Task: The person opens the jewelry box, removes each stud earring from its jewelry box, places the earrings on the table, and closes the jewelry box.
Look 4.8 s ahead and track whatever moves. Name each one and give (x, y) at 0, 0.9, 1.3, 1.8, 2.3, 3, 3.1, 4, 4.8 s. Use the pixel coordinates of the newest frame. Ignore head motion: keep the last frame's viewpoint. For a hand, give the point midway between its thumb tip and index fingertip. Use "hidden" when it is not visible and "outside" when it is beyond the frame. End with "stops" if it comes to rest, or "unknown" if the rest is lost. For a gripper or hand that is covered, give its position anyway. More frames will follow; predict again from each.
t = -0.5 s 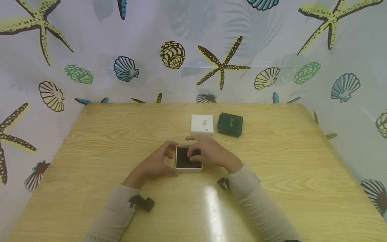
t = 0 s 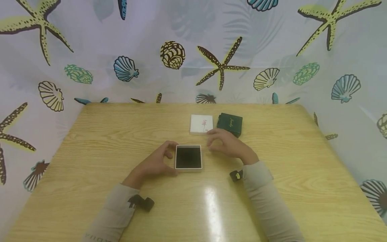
white jewelry box lid with pink flower print: (201, 124) (201, 124) (201, 124) (201, 124) (201, 124) (199, 126) (198, 126) (197, 125) (186, 146)
tiny stud earring: (210, 149) (222, 147) (223, 147) hidden hidden hidden hidden hidden hidden
right hand: (210, 147) (224, 146) (225, 148) (224, 144) (205, 124) (196, 125) (196, 125) (195, 124) (185, 146)

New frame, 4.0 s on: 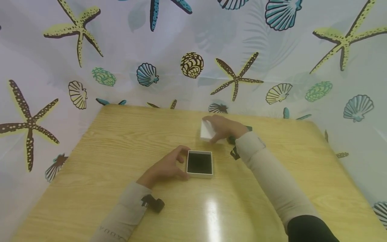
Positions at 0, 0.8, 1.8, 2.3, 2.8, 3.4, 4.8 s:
white jewelry box base with black insert: (200, 163) (199, 168) (194, 175) (194, 175) (194, 175) (196, 175) (211, 142)
white jewelry box lid with pink flower print: (210, 131) (199, 151) (197, 161) (197, 162) (197, 163) (198, 162) (213, 131)
left hand: (192, 161) (192, 162) (191, 161) (191, 161) (191, 161) (192, 161) (206, 132)
right hand: (207, 130) (198, 151) (194, 160) (194, 161) (194, 160) (201, 161) (217, 132)

